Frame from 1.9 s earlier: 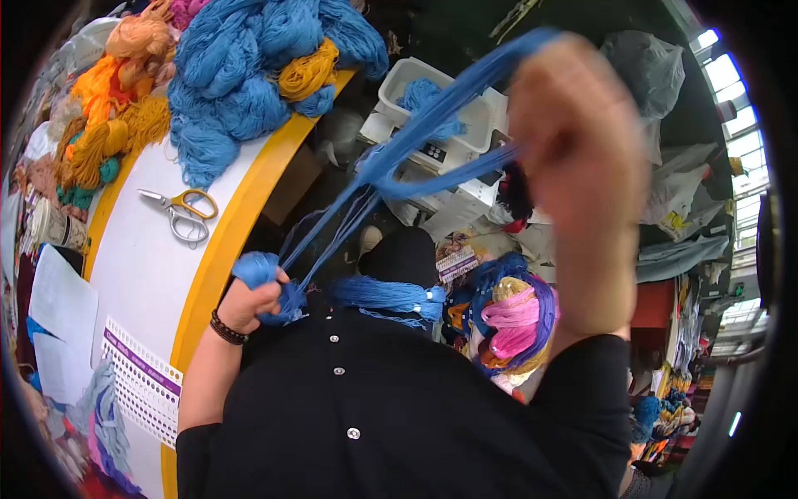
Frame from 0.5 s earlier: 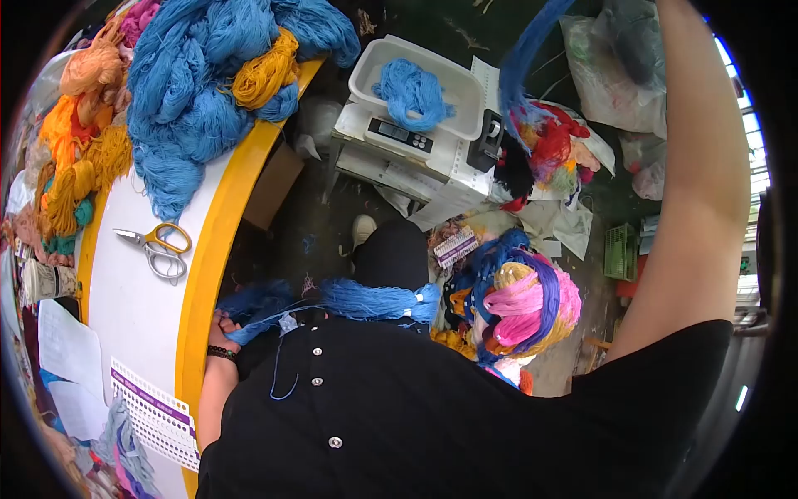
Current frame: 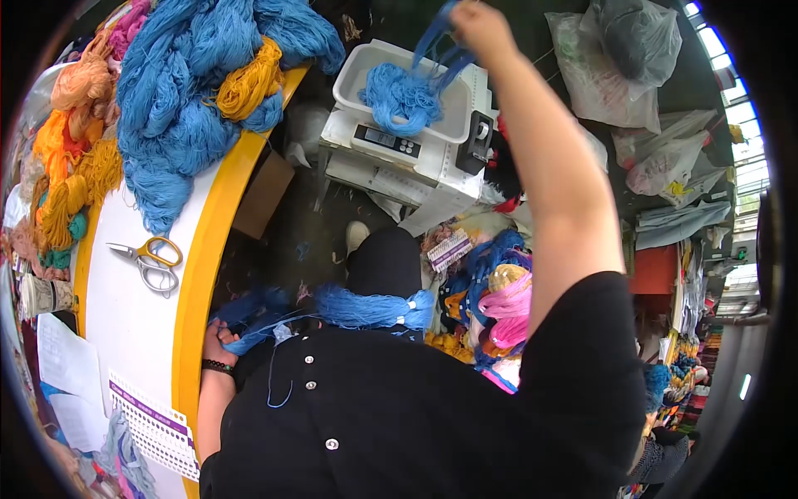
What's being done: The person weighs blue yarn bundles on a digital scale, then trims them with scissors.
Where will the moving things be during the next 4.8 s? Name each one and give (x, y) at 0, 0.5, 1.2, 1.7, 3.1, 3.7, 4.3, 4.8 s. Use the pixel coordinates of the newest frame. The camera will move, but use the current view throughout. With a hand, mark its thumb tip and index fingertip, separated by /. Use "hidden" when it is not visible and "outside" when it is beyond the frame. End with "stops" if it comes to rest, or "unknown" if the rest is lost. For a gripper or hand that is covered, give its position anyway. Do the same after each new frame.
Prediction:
blue yarn bundle: (399, 96) (399, 96) (399, 96) (399, 96) (499, 54) (267, 291) (271, 291) (276, 293)
blue yarn hank: (253, 318) (253, 318) (260, 316) (258, 316) (250, 335) (200, 353) stops
small white label: hidden hidden hidden hidden hidden (217, 288) (238, 292) (249, 289)
left hand: (215, 319)/(219, 324) (217, 317)/(223, 322) (220, 315)/(226, 320) (220, 319)/(227, 324) (212, 326)/(229, 317) (214, 335)/(243, 332) (217, 339)/(231, 323) (225, 339)/(237, 325)
right hand: (449, 16)/(448, 20) (441, 139)/(447, 126) (445, 194)/(446, 185) (449, 192)/(448, 184) unknown

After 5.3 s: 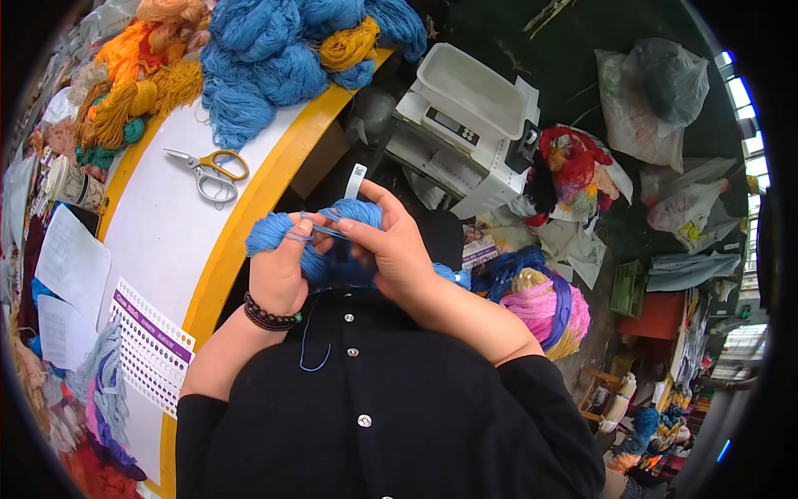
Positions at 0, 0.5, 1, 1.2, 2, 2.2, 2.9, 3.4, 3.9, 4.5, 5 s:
blue yarn bundle: (339, 225) (318, 250) (338, 254) (330, 242) (332, 254) (326, 267) (303, 252) (361, 240) (369, 226) (366, 229) (344, 220)
small white label: (355, 181) (309, 200) (371, 193) (394, 239) (380, 296) (377, 309) (380, 244) (390, 232) (394, 226) (392, 226) (378, 206)
left hand: (303, 224)/(317, 217) (302, 254)/(339, 208) (368, 267)/(355, 279) (365, 243)/(349, 266) (360, 261)/(343, 292) (357, 252)/(351, 280) (370, 250)/(371, 246) (385, 234)/(382, 235) (389, 229)/(385, 229) (387, 228)/(384, 229) (371, 210)/(369, 211)
right hand: (346, 223)/(353, 186) (383, 281)/(332, 200) (392, 251)/(376, 198) (412, 258)/(399, 240) (381, 304)/(383, 287) (397, 284)/(393, 276) (386, 252)/(380, 240) (499, 158)/(493, 161) (529, 154)/(530, 157) (523, 161)/(524, 165) (469, 155)/(466, 152)

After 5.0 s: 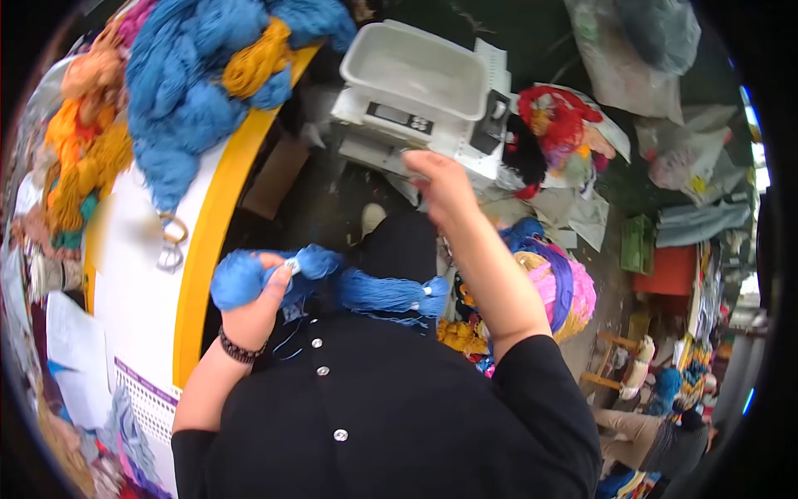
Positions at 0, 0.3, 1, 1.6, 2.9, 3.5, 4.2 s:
blue yarn bundle: (274, 272) (244, 285) (232, 321) (240, 313) (286, 290) (371, 329) hidden
blue yarn hank: hidden hidden hidden hidden (237, 341) (201, 308) (191, 337)
small white label: (292, 264) (279, 274) (267, 303) hidden (253, 301) (414, 342) hidden
left hand: (284, 271)/(283, 272) (275, 277)/(274, 273) (263, 310)/(260, 310) (276, 335)/(269, 325) (229, 310)/(235, 299) (194, 340)/(210, 294) (157, 348)/(212, 286)
right hand: (409, 160)/(407, 155) (289, 283)/(281, 269) (276, 306)/(264, 289) (288, 317)/(279, 308) (365, 288)/(349, 256) (570, 303)/(570, 301) (228, 365)/(214, 307)

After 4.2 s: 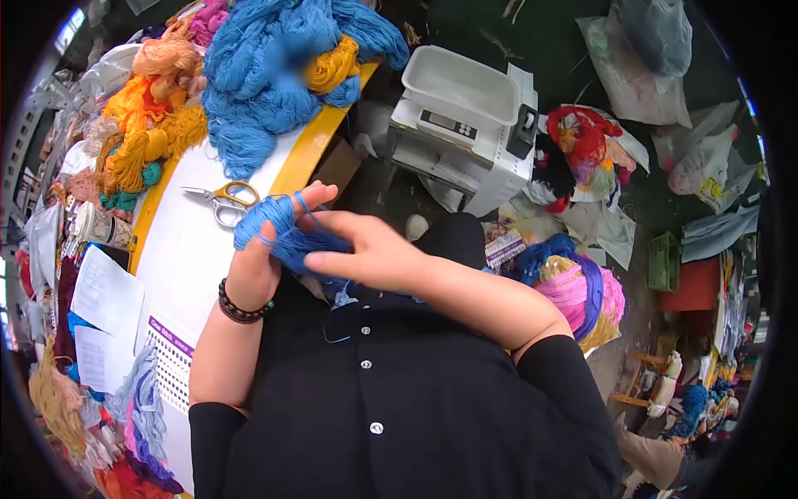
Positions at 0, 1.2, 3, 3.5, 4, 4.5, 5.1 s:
blue yarn hank: (284, 235) (285, 222) (265, 223) (344, 253) (326, 247) (331, 234) (331, 215)
blue yarn bundle: hidden hidden (683, 156) (495, 79) (479, 38) (455, 81) (456, 88)
left hand: (262, 219)/(319, 190) (258, 220)/(279, 217) (183, 190)/(212, 171) (311, 243)/(327, 254) (301, 239)/(315, 246) (304, 230)/(318, 237) (319, 205)/(345, 197)
right hand: (312, 268)/(303, 226) (279, 218)/(272, 216) unknown

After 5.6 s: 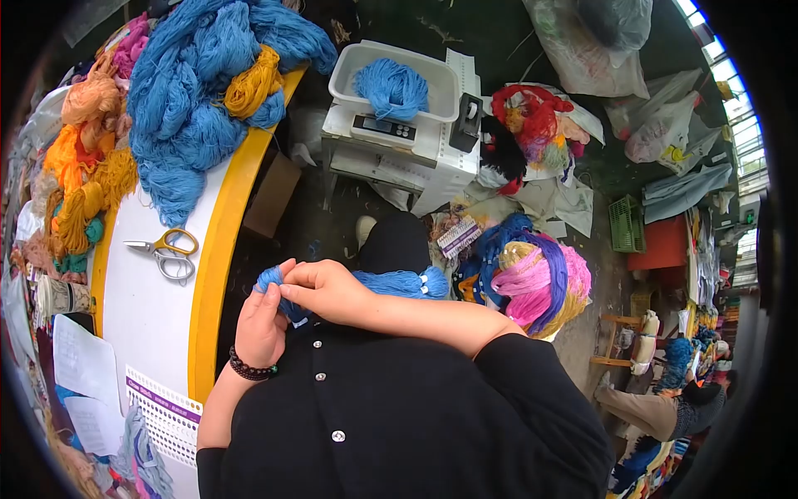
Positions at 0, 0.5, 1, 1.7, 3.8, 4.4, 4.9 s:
left hand: (272, 284)/(290, 264) (278, 278)/(294, 261) (280, 284)/(293, 273) (287, 285)/(296, 277) (232, 300)/(239, 302) stops
right hand: (284, 290)/(282, 293) (291, 288)/(288, 291) (290, 279)/(285, 283) (292, 276)/(289, 281) outside (466, 130)/(468, 126) (464, 171)/(465, 162)

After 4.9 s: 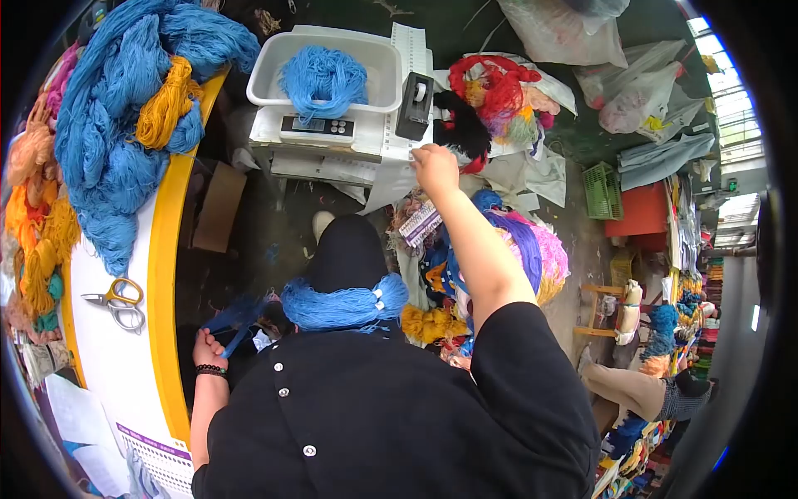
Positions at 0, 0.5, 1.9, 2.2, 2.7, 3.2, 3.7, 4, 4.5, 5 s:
blue yarn hank: (234, 324) hidden (207, 315) (202, 317) (196, 332) (195, 340) (192, 335) stops
small white label: hidden hidden (385, 166) (199, 262) (182, 265) (184, 273) (187, 270) stops
right hand: (414, 164)/(415, 153) (416, 164)/(415, 150) (373, 169)/(377, 166) (222, 271)/(212, 255) (207, 337)/(197, 268) (208, 340)/(200, 273) (205, 334)/(201, 271) (205, 331)/(203, 270) (214, 334)/(203, 270) (210, 339)/(204, 272)

